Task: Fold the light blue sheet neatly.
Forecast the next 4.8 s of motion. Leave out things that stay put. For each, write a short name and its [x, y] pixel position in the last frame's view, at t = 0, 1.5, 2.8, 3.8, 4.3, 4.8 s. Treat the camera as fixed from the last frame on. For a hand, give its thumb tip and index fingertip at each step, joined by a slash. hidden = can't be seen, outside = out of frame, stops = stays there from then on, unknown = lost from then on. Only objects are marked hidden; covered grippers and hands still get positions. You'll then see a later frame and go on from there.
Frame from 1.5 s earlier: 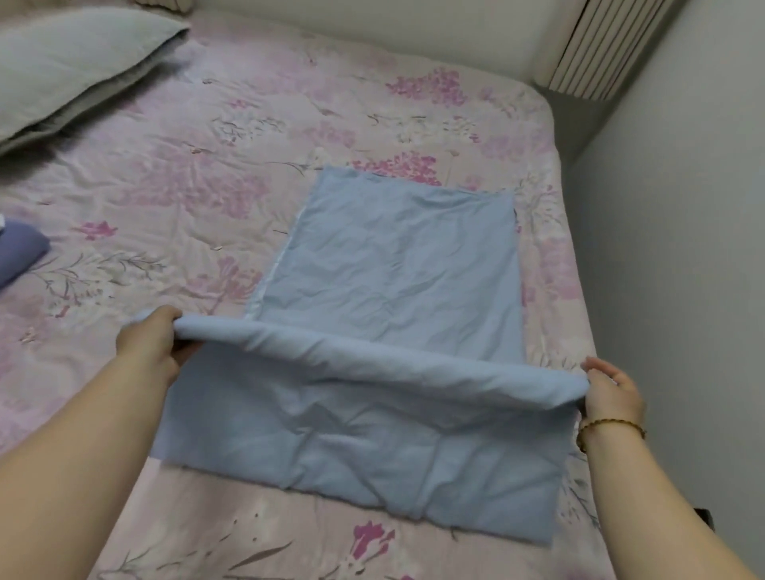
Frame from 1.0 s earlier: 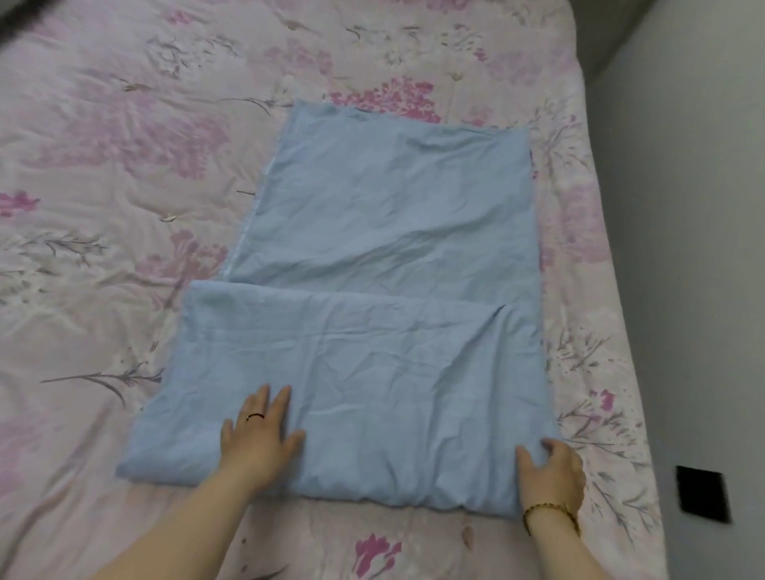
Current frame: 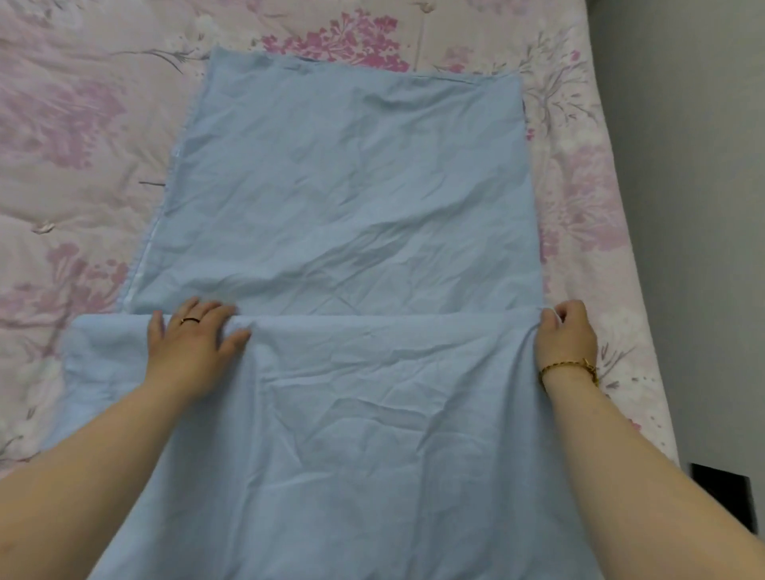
light blue sheet: [341, 329] [338, 331] [300, 496] [328, 348] [325, 352] [323, 353]
left hand: [253, 320]/[228, 302] [194, 535]/[207, 520] outside [228, 413]/[200, 370] [234, 423]/[206, 373] [157, 486]/[123, 504]
right hand: [548, 309]/[546, 316] [502, 552]/[492, 546] outside [518, 429]/[538, 414] [523, 410]/[534, 410] [520, 499]/[547, 510]

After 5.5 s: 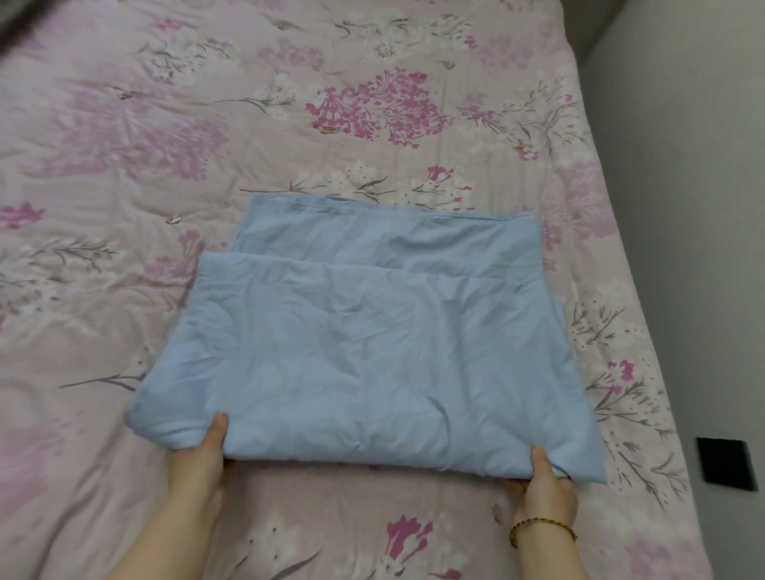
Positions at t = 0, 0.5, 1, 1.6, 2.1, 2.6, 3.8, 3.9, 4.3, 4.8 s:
light blue sheet: [373, 344] [374, 366] [374, 366] [372, 339] [375, 360] [376, 393] [369, 381] [370, 383] [385, 388] [447, 403]
left hand: [223, 410]/[208, 404] [282, 386]/[250, 359] [363, 316]/[334, 289] [340, 283]/[325, 280] [348, 261]/[367, 212] [261, 344]/[260, 353] [233, 290]/[218, 283] [234, 297]/[228, 296] [256, 299]/[253, 297] [402, 316]/[402, 335]
right hand: [530, 446]/[529, 442] [450, 417]/[484, 389] [505, 352]/[532, 328] [432, 242]/[433, 222] [437, 352]/[429, 346] [509, 341]/[535, 325] [278, 309]/[288, 282] [279, 324]/[295, 277] [282, 317]/[295, 291] [363, 360]/[381, 347]

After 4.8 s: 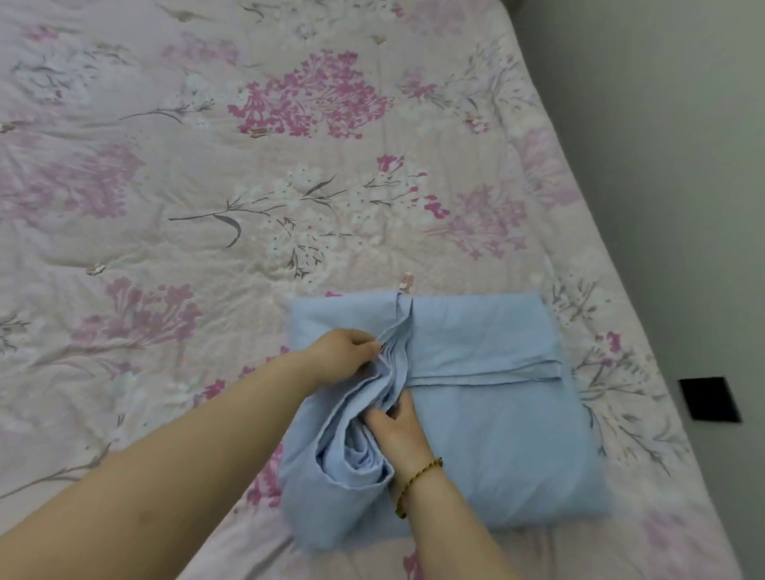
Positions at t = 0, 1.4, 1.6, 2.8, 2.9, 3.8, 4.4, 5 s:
light blue sheet: [442, 413] [435, 412] [439, 412] [349, 440] [354, 440] [477, 385] [463, 382] [468, 390]
left hand: [378, 338]/[382, 358] [321, 409]/[311, 394] [333, 411]/[315, 385] [277, 423]/[257, 420] [293, 411]/[277, 406] [476, 339]/[443, 285] [448, 325]/[425, 307] [461, 351]/[403, 306]
right hand: [344, 398]/[361, 374] [417, 477]/[403, 439] [391, 405]/[416, 393] [332, 410]/[338, 366] [346, 403]/[348, 365] [483, 371]/[492, 360] [474, 323]/[488, 313] [479, 335]/[503, 309]

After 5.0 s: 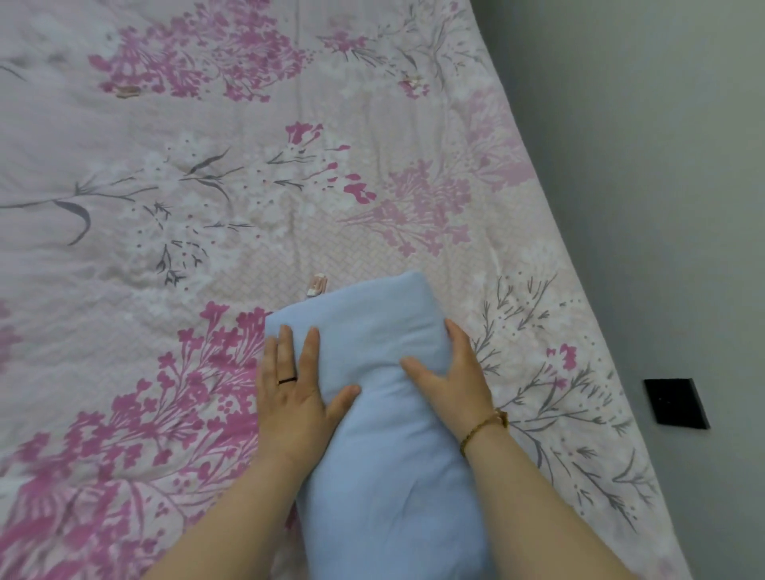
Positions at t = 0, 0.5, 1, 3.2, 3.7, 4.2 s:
light blue sheet: [382, 431] [349, 490] hidden outside outside outside
left hand: [363, 386]/[301, 320] [292, 537]/[309, 492] unknown
right hand: [401, 355]/[436, 318] [399, 561]/[394, 462] unknown

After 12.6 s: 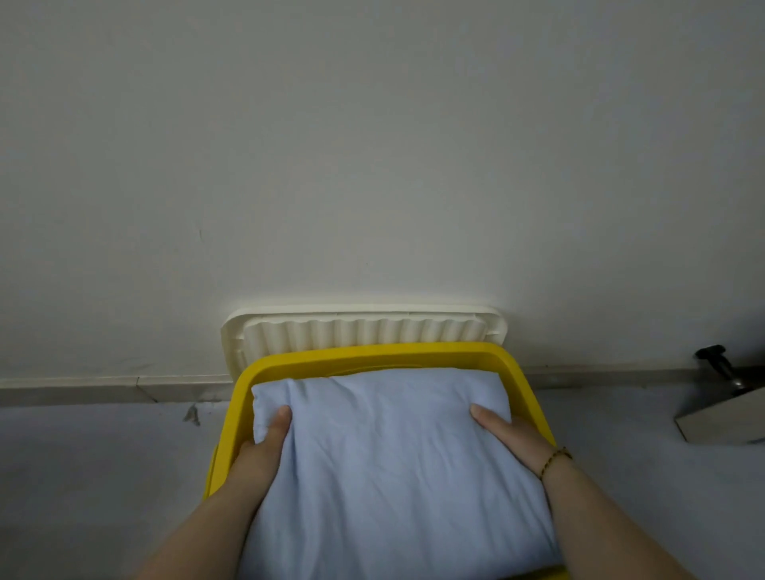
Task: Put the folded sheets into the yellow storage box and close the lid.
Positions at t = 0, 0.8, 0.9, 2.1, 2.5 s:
light blue sheet: [394, 472] [381, 461] [383, 457] [384, 466] [384, 466]
white ribbed box lid: [365, 331] [365, 331] [365, 331] [365, 331] [348, 331]
left hand: [285, 406]/[275, 420] [400, 444]/[380, 401] [400, 445]/[381, 396] [418, 534]/[425, 483] [414, 555]/[437, 508]
right hand: [467, 426]/[458, 405] [425, 417]/[436, 423] [422, 415]/[432, 421] [444, 321]/[451, 317] [452, 328]/[453, 320]

